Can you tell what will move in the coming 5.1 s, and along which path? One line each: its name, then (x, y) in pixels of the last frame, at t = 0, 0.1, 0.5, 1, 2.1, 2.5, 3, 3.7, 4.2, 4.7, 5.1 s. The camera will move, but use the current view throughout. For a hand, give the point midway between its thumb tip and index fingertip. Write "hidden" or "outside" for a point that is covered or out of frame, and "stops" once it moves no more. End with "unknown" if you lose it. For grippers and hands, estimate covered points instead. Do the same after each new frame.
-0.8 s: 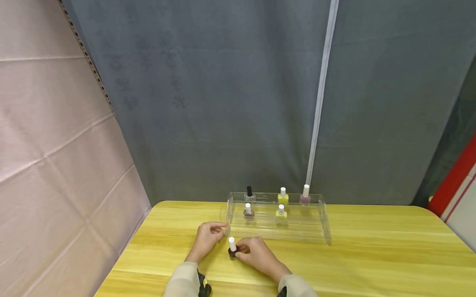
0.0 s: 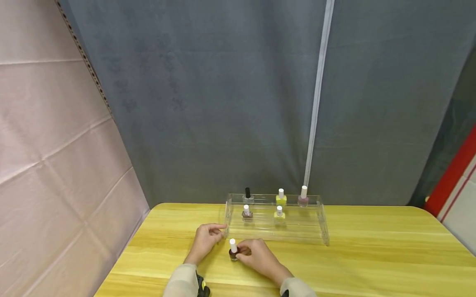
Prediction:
dark nail polish bottle with white cap: (234, 251) (234, 251) (238, 249) (245, 247) (260, 242) (264, 241) (273, 237) (284, 233) (289, 232) (296, 229) (301, 225)
right hand: (234, 256) (235, 256) (238, 255) (245, 252) (260, 247) (265, 246) (273, 242) (284, 239) (291, 236) (298, 234) (303, 230)

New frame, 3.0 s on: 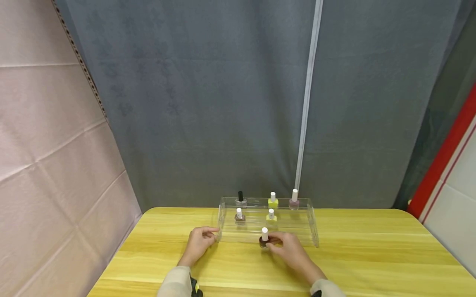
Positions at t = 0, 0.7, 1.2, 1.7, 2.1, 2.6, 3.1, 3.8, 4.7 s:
dark nail polish bottle with white cap: (265, 238) (275, 235) (280, 234) (287, 231) (292, 226) (294, 219) (295, 215) (295, 209) (294, 214)
right hand: (265, 243) (276, 240) (282, 237) (289, 235) (294, 231) (296, 225) (297, 220) (297, 214) (297, 218)

